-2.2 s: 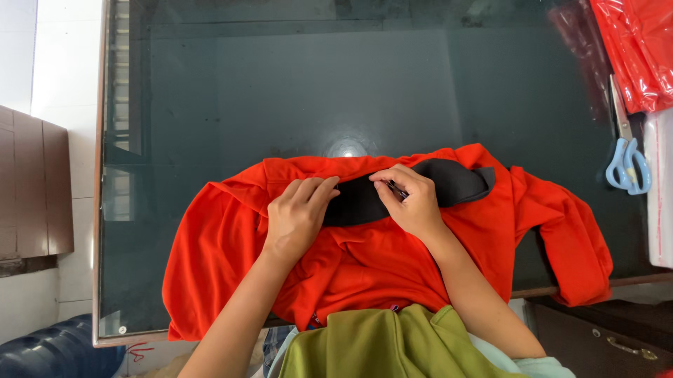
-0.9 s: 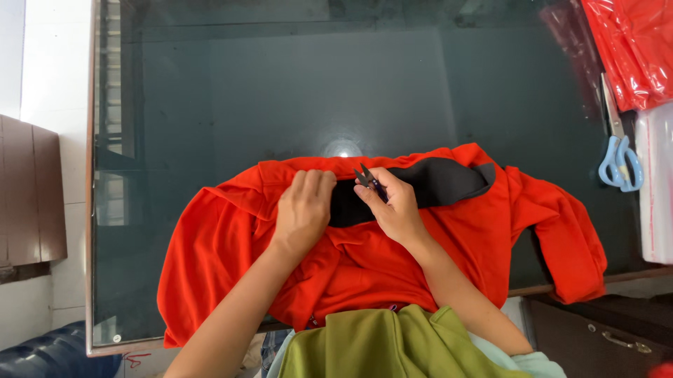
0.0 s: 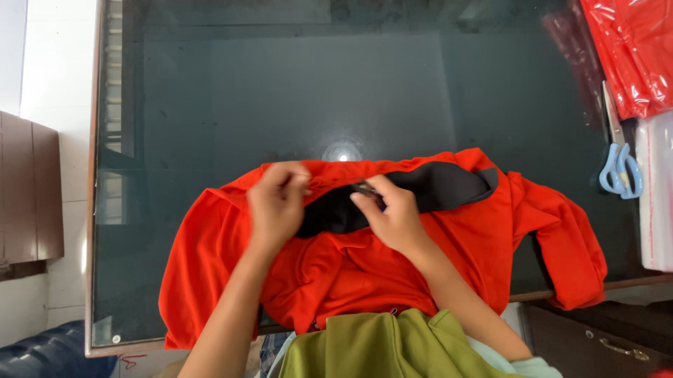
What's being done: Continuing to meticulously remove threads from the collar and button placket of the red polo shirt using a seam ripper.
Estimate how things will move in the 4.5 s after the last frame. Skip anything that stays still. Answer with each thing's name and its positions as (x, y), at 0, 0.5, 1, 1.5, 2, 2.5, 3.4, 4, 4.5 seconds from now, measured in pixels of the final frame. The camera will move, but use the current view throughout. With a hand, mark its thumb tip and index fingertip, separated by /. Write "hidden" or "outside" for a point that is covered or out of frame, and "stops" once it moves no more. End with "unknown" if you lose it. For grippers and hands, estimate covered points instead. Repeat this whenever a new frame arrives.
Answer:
red polo shirt with dark collar: (373, 252) (376, 252) (391, 249) (384, 229) (385, 219) (385, 215) (390, 202) stops
small dark thread snips: (368, 192) (588, 206) (530, 154) (456, 63) (480, 78) (483, 119) (487, 122) (470, 142) (455, 152)
left hand: (301, 178)/(304, 185) (238, 291)/(248, 283) (430, 186)/(436, 181) (284, 96)/(286, 71) (382, 161)/(373, 119) (382, 159)/(374, 110) (422, 130)/(427, 124) (439, 129)/(443, 132) (436, 132)/(437, 134)
right hand: (362, 199)/(367, 201) (560, 185)/(556, 189) (492, 146)/(507, 158) (431, 80)/(442, 87) (455, 75)/(467, 91) (452, 120)/(458, 135) (453, 127)/(453, 123) (451, 127)/(446, 128) (444, 140)/(439, 144)

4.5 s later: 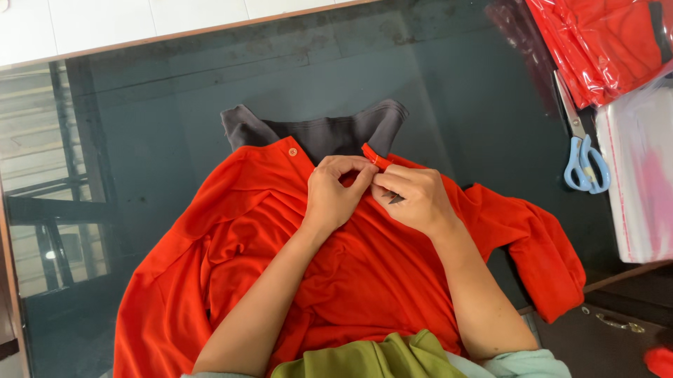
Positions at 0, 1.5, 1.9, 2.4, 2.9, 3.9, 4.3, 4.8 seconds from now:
small dark thread snips: (394, 196) (384, 162) (407, 172) (413, 152) (411, 161) (386, 162) stops
left hand: (372, 174)/(375, 176) (367, 170)/(364, 180) (363, 169)/(362, 178) (370, 179)/(368, 178) (356, 172)/(362, 174) (365, 176)/(367, 181) (358, 173)/(363, 178) (371, 172)/(372, 175)
right hand: (382, 184)/(376, 191) (385, 174)/(391, 172) (385, 176)/(390, 168) (391, 166)/(389, 170) (393, 170)/(391, 170) (384, 174)/(393, 174) (382, 174)/(389, 174) (380, 176)/(388, 171)

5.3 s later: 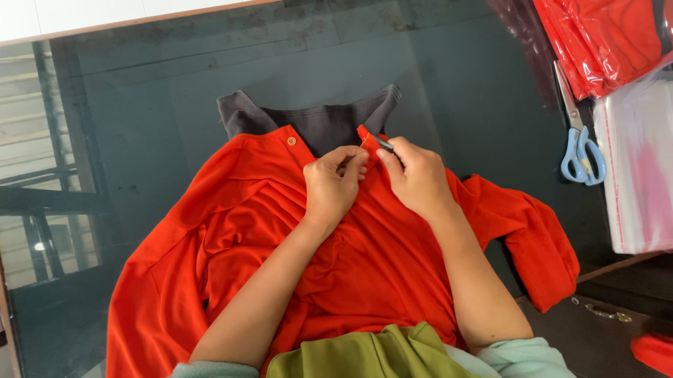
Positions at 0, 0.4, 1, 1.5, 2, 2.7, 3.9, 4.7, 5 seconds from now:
small dark thread snips: (387, 147) (406, 142) (410, 138) (390, 164) (387, 163) (405, 151) (379, 184) stops
left hand: (363, 160)/(367, 160) (370, 162)/(369, 158) (365, 164)/(367, 169) (368, 168)/(367, 172) (368, 168)/(367, 172) (357, 161)/(362, 163) (344, 193)/(341, 193) (348, 190)/(348, 195) (336, 186)/(337, 188)
right hand: (383, 160)/(391, 162) (389, 155)/(387, 160) (390, 151)/(389, 155) (392, 179)/(401, 181) (391, 178)/(403, 182) (389, 160)/(393, 165) (365, 200)/(367, 195) (358, 205)/(363, 204) (368, 199)/(374, 190)

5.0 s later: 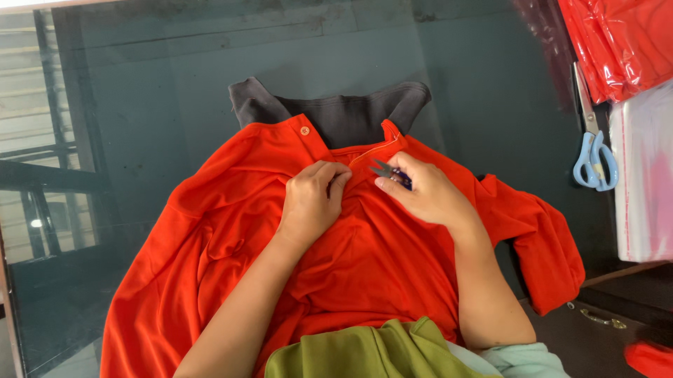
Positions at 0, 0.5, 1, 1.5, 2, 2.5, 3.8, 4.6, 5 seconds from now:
small dark thread snips: (391, 174) (369, 179) (391, 162) (386, 168) (374, 179) (374, 181) (424, 150) (422, 155) (422, 141)
left hand: (348, 177)/(349, 179) (348, 180)/(348, 181) (354, 179)/(359, 181) (358, 177)/(356, 183) (355, 175)/(356, 178) (353, 176)/(355, 179) (343, 172)/(346, 174) (348, 188)/(350, 183) (358, 186)/(357, 185)
right hand: (380, 193)/(386, 184) (368, 194)/(380, 192) (384, 180)/(392, 178) (382, 185)/(391, 179) (375, 195)/(382, 193) (371, 191)/(381, 197) (407, 161)/(412, 163) (400, 151)/(394, 135) (398, 142)/(399, 141)

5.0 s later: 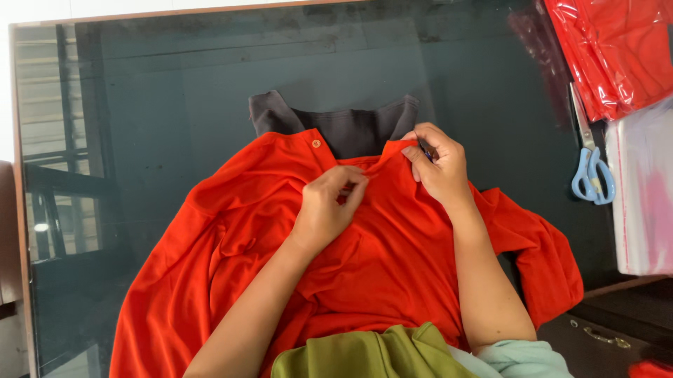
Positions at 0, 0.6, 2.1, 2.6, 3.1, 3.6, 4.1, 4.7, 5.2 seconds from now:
small dark thread snips: (427, 150) (432, 147) (444, 126) (441, 144) (440, 134) (434, 134) (411, 181) (400, 171) (406, 174)
left hand: (367, 189)/(366, 189) (349, 174)/(348, 176) unknown
right hand: (404, 150)/(405, 149) (411, 143)/(411, 144) (424, 139)/(422, 142) (406, 152)/(410, 145) (410, 148)/(399, 143) (399, 153)/(399, 145) (399, 193)/(403, 185) (402, 187)/(409, 178) (402, 181)/(407, 183)

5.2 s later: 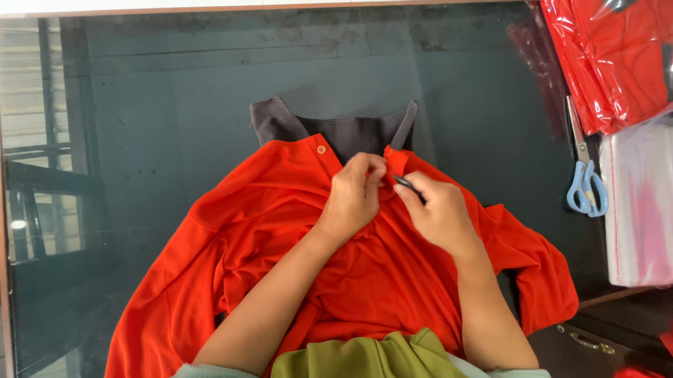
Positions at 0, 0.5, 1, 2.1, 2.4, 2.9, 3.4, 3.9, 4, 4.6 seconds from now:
red polo shirt with dark collar: (351, 252) (355, 255) (348, 259) (337, 261) (338, 261) (338, 263) (326, 264) (320, 272) (327, 271) (360, 248)
small dark thread snips: (408, 186) (444, 171) (380, 125) (327, 114) (321, 118) (322, 121) (316, 120) (312, 115) (336, 119) (437, 121)
left hand: (378, 171)/(380, 178) (21, 149)/(43, 155) (260, 129)/(231, 116) (273, 131)/(271, 130) (261, 129)/(260, 125) (288, 140)/(286, 134) (173, 134)/(183, 144) outside outside (378, 166)/(356, 149)
right hand: (404, 193)/(409, 194) (420, 169)/(418, 158) (358, 125)/(352, 114) (307, 130)/(313, 137) (304, 131)/(318, 147) (304, 132)/(315, 149) (299, 133)/(312, 145) (301, 124)/(311, 131) (325, 106)/(305, 107) (413, 135)/(419, 118)

